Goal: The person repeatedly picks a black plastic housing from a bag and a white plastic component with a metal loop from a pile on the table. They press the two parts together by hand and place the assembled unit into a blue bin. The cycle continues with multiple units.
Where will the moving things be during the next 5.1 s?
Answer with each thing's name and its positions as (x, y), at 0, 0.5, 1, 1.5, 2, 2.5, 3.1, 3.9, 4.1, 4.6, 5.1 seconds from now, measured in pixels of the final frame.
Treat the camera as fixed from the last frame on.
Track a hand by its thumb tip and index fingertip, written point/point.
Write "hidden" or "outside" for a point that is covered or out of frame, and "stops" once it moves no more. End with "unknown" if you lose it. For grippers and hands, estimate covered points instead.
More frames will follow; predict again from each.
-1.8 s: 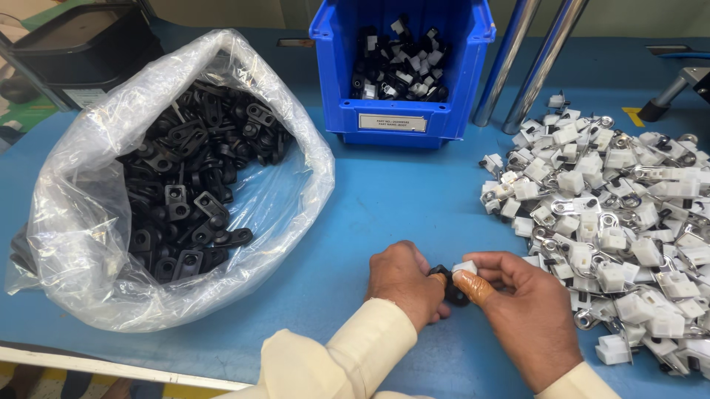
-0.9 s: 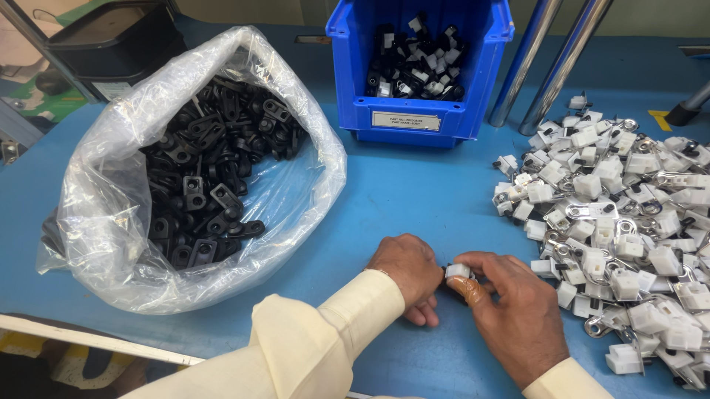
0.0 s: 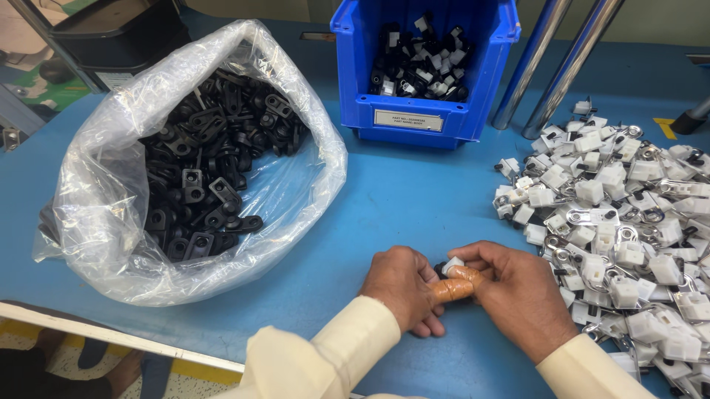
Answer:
white component with metal loop (first): (454, 267) (452, 266) (452, 265) (453, 265) (456, 263) (459, 262) (454, 271) (442, 274) (442, 266) (448, 269) (439, 277)
left hand: (458, 288)/(438, 296) (445, 276)/(436, 293) (445, 276)/(437, 288) (457, 281)/(438, 291) (446, 277)/(435, 282) (448, 284)/(445, 265) (461, 289)/(436, 273) (450, 289)/(424, 266) (446, 283)/(437, 253) (453, 291)/(447, 253) (447, 293)/(441, 262)
right hand: (457, 271)/(454, 259) (454, 268)/(453, 257) (455, 271)/(451, 251) (454, 268)/(448, 250) (446, 263)/(449, 254) (452, 260)/(457, 253) (457, 259)/(460, 268) (445, 261)/(449, 265) (471, 248)/(458, 268) (465, 257)/(460, 286) (455, 276)/(450, 284)

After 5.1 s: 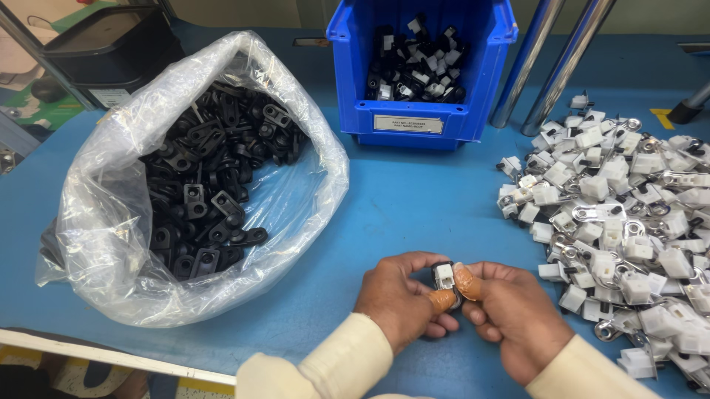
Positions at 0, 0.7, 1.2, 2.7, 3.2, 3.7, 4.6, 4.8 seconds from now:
black plastic housing (first): (445, 280) (442, 281) (446, 268) (451, 278) (459, 264) (461, 251) (462, 267) (462, 268)
white component with metal loop (first): (445, 278) (442, 283) (450, 269) (456, 280) (460, 263) (462, 251) (462, 271) (462, 271)
left hand: (455, 294)/(447, 263) (450, 295)/(444, 267) (456, 286)/(444, 258) (458, 282)/(448, 279) (453, 269)/(462, 278) (463, 253)/(470, 272) (472, 275)/(457, 276) (468, 276)/(454, 279)
right hand: (461, 276)/(457, 285) (469, 304)/(462, 281) (470, 281)/(464, 288) (490, 247)/(472, 268) (482, 254)/(474, 274) (484, 258)/(476, 273) (481, 252)/(474, 265) (496, 239)/(478, 264)

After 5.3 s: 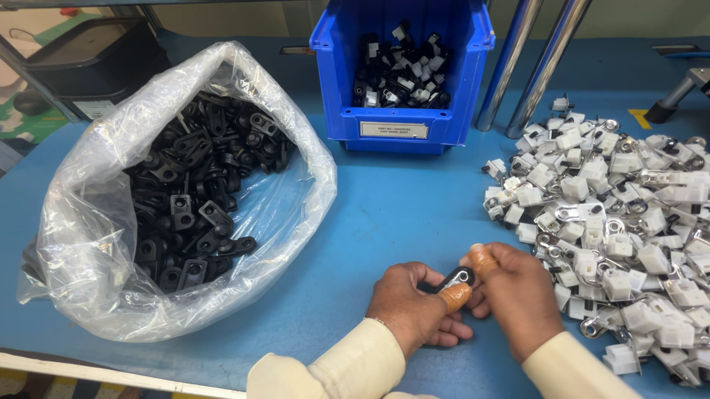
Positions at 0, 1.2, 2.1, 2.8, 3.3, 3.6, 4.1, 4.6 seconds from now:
black plastic housing (second): (237, 246) (237, 246) (237, 246) (237, 246) (244, 246) (272, 193) (394, 273) (407, 299)
white component with metal loop (second): (540, 270) (540, 270) (540, 270) (481, 267) (468, 272) (477, 268) stops
left hand: (464, 283)/(449, 286) (461, 296)/(451, 281) (270, 221)/(266, 210) (236, 222)/(233, 210) (253, 257)/(247, 235) (300, 210)/(268, 191) (416, 282)/(394, 267) (413, 287)/(401, 273)
right hand: (470, 254)/(463, 267) (481, 269)/(467, 273) (516, 310)/(511, 292) (496, 264)/(497, 246) (459, 280)/(466, 253) (474, 277)/(482, 249) (480, 282)/(489, 256) (473, 277)/(485, 256)

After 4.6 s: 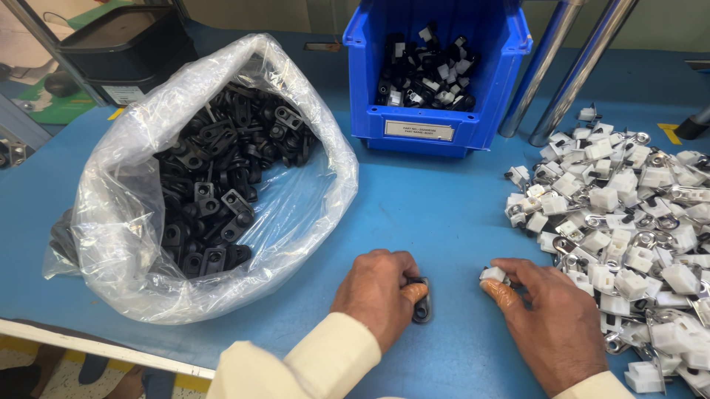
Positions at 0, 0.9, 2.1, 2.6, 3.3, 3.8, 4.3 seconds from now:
black plastic housing (second): (420, 300) (456, 297) (452, 288) (450, 283) stops
white component with metal loop (second): (494, 277) (467, 281) (457, 277) (457, 271) (456, 271) (454, 274) (451, 277)
left hand: (425, 289)/(413, 274) (448, 291)/(431, 292) (447, 297)/(433, 297) (454, 290)/(438, 299) (455, 290)/(439, 301) (457, 293)/(439, 298) (468, 297)/(443, 296)
right hand: (485, 283)/(499, 263) (466, 288)/(473, 271) (453, 284)/(454, 258) (462, 275)/(452, 262) (453, 272)/(455, 263) (453, 269)/(451, 267) (447, 265)/(455, 272)

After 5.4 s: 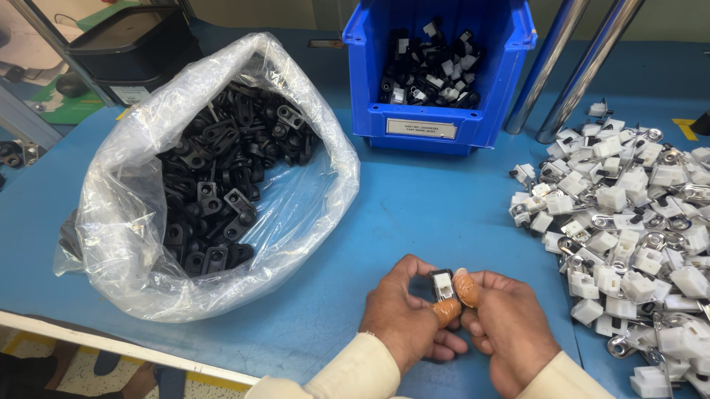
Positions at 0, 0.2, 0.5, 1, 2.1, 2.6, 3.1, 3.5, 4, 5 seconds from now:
white component with metal loop (second): (444, 287) (442, 287) (447, 287) (438, 284) (438, 279) (443, 276) (445, 281) (447, 285) (446, 283) (457, 278)
left hand: (457, 300)/(439, 276) (454, 301)/(440, 275) (457, 302)/(445, 278) (446, 297)/(436, 264) (447, 293)/(442, 263) (450, 294)/(452, 262) (455, 294)/(448, 263) (455, 300)/(452, 272) (461, 297)/(451, 274) (455, 294)/(451, 302)
right hand: (461, 275)/(455, 290) (460, 263)/(456, 294) (461, 265)/(456, 291) (472, 292)/(461, 287) (461, 292)/(456, 294) (466, 285)/(458, 296) (469, 273)/(462, 294) stops

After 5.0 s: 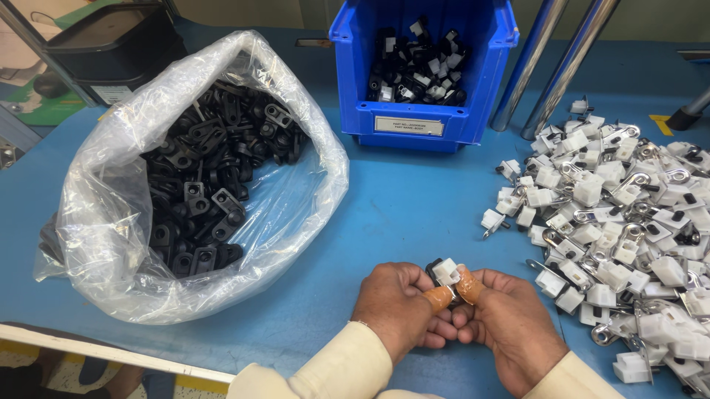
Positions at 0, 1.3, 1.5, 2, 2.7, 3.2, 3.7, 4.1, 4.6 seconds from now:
black plastic housing (second): (439, 277) (447, 279) (446, 274) (449, 282) (450, 293) (449, 293) (448, 290) (448, 279) (443, 311)
white component with metal loop (second): (447, 274) (451, 275) (450, 273) (450, 282) (448, 293) (446, 293) (445, 290) (452, 278) (440, 304)
left hand: (446, 289)/(442, 298) (444, 282)/(448, 277) (445, 282)/(446, 277) (447, 284)/(441, 278) (463, 306)/(445, 292) (462, 302)/(440, 292) (460, 295)/(442, 288) (453, 300)/(441, 259) (421, 309)/(421, 280)
right hand: (458, 272)/(453, 292) (472, 277)/(467, 286) (470, 269)/(465, 274) (474, 263)/(464, 285) (472, 272)/(468, 288) (479, 259)/(465, 278) (473, 316)/(469, 272) (470, 288)/(462, 274) (453, 287)/(447, 279)

